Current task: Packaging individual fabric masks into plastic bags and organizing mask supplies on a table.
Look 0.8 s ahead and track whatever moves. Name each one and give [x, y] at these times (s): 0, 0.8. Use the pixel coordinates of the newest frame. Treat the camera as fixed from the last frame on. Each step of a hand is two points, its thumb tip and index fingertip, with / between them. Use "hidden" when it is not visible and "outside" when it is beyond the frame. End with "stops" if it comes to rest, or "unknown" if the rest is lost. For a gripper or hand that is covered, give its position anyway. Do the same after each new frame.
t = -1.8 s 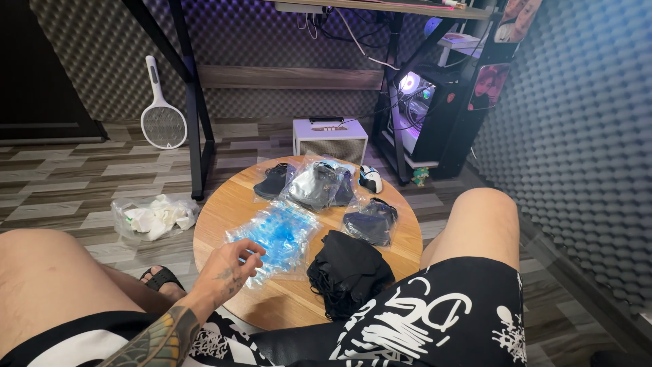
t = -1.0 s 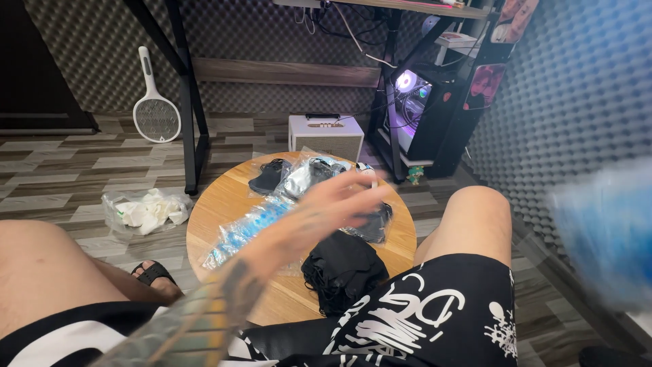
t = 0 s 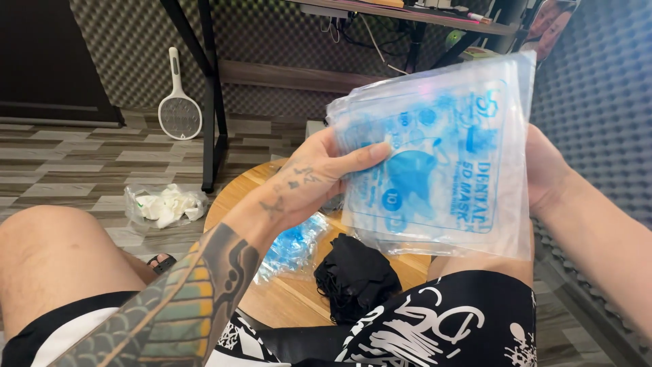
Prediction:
stack of blue-printed plastic bags: [433, 158] [336, 163]
left hand: [386, 149]/[397, 136] [313, 157]/[316, 153]
right hand: [485, 118]/[444, 127] [401, 143]/[369, 146]

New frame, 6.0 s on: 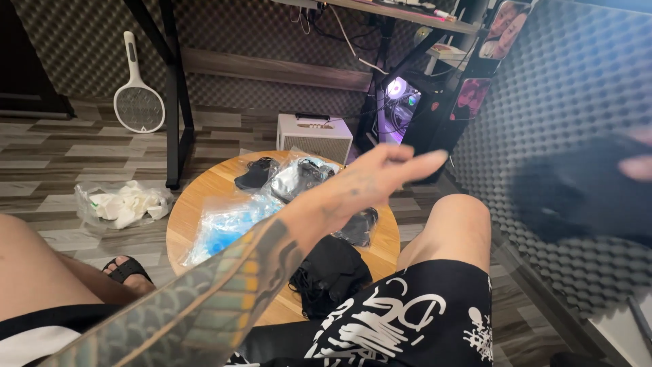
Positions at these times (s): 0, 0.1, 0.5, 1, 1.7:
bundle of black fabric masks: hidden hidden [371, 211] [327, 218] [325, 250]
left hand: [441, 158]/[406, 158] [461, 144]/[408, 135] [394, 202]/[376, 172] [354, 206]/[321, 196] [277, 231]/[264, 226]

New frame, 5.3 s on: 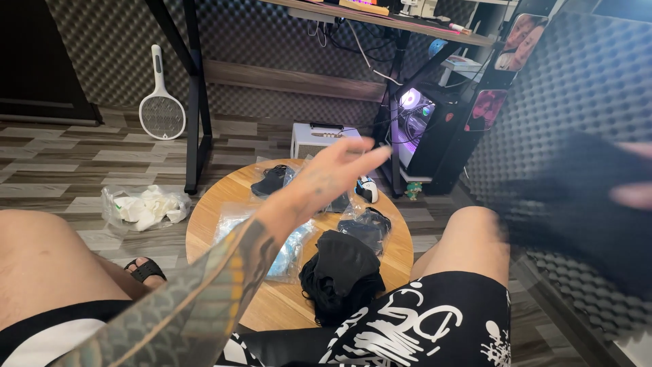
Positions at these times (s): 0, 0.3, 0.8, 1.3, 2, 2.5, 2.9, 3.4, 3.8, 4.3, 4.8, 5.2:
bundle of black fabric masks: hidden [398, 210] [338, 218] [362, 231] [343, 261] [327, 290] stops
single black fabric mask: hidden hidden hidden hidden hidden [343, 245] [349, 241] [315, 255] [271, 249] [273, 253] [275, 250] [274, 243]
single black fabric mask: hidden hidden hidden hidden hidden hidden hidden hidden [340, 248] [343, 246] [355, 236] [320, 245]
left hand: [383, 154]/[364, 151] [410, 175]/[378, 153] [357, 191]/[327, 184] [358, 207]/[334, 209] [287, 245]/[288, 240] [284, 256]/[289, 256] [280, 247]/[285, 251] [305, 228]/[316, 240] [254, 236]/[265, 238] [255, 243]/[262, 241] [253, 241]/[265, 240] [260, 229]/[258, 231]

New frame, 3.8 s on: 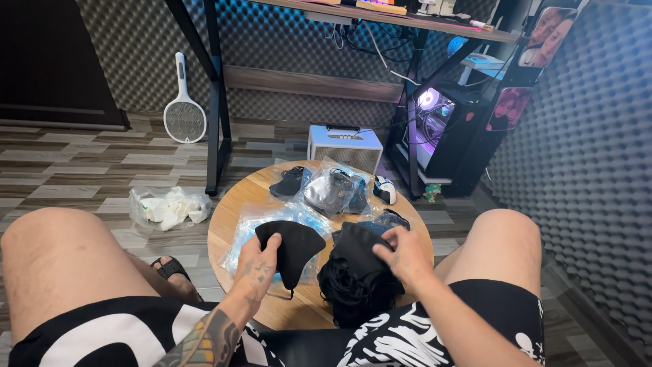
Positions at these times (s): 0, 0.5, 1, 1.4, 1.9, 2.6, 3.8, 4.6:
single black fabric mask: [360, 248] [363, 247] [375, 236] [340, 243] [336, 234] [329, 230] [322, 219] hidden
single black fabric mask: hidden hidden hidden hidden hidden [370, 250] [381, 231] [360, 224]
left hand: [276, 234]/[286, 237] [277, 241]/[283, 239] [274, 239]/[286, 238] [282, 227]/[279, 230] [329, 223]/[326, 206] [322, 220]/[322, 215] [313, 206]/[311, 207] [346, 198]/[351, 204]
right hand: [375, 245]/[384, 239] [380, 246]/[387, 240] [400, 228]/[397, 229] [361, 224]/[362, 219] [354, 222]/[361, 217] [374, 226]/[377, 224] [410, 223]/[403, 229] [375, 213]/[384, 203]

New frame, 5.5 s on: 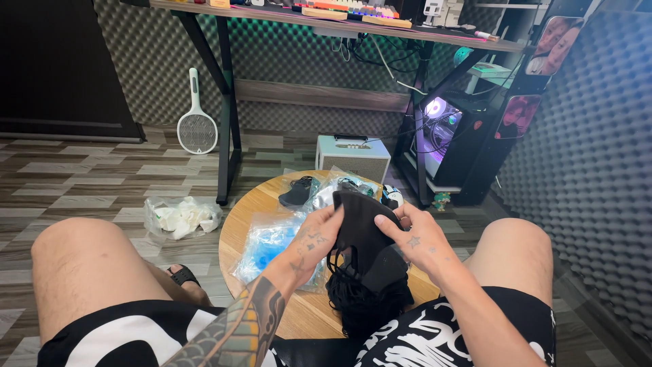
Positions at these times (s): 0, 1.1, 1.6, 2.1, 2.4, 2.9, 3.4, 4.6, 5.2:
single black fabric mask: [367, 232] [365, 233] [365, 232] [338, 228] [339, 228] [333, 231] [325, 230] hidden hidden
single black fabric mask: hidden hidden hidden [371, 259] [371, 259] [375, 255] [381, 249] [363, 233] [353, 238]
left hand: [355, 198]/[360, 213] [335, 185]/[345, 181] [352, 195]/[359, 203] [336, 217]/[326, 220] [336, 218]/[323, 221] [330, 221]/[317, 223] [318, 220]/[310, 224] [356, 221]/[358, 231] [346, 221]/[351, 223]
right hand: [379, 218]/[388, 225] [385, 215]/[373, 223] [385, 216]/[375, 217] [379, 255]/[386, 247] [377, 265]/[388, 251] [388, 251]/[390, 243] [401, 235]/[399, 226] [376, 220]/[378, 209] [365, 217]/[359, 218]

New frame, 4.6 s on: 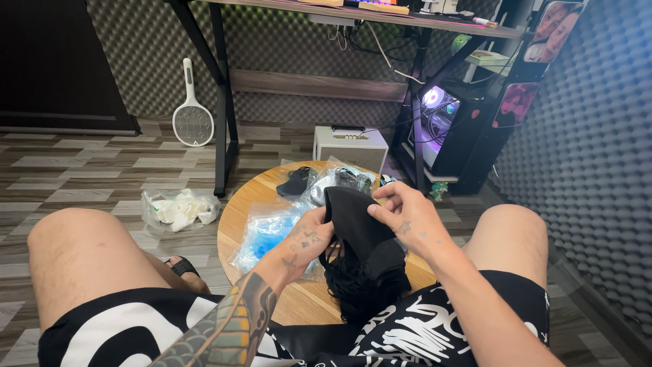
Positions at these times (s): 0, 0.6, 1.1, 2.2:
single black fabric mask: [360, 224] [350, 229] [354, 235] [332, 229]
left hand: [353, 211]/[355, 222] [343, 211]/[347, 213] [322, 190]/[332, 188] [322, 220]/[321, 218]
right hand: [373, 211]/[374, 200] [362, 208]/[356, 209] [363, 217]/[351, 222] [374, 260]/[388, 239]

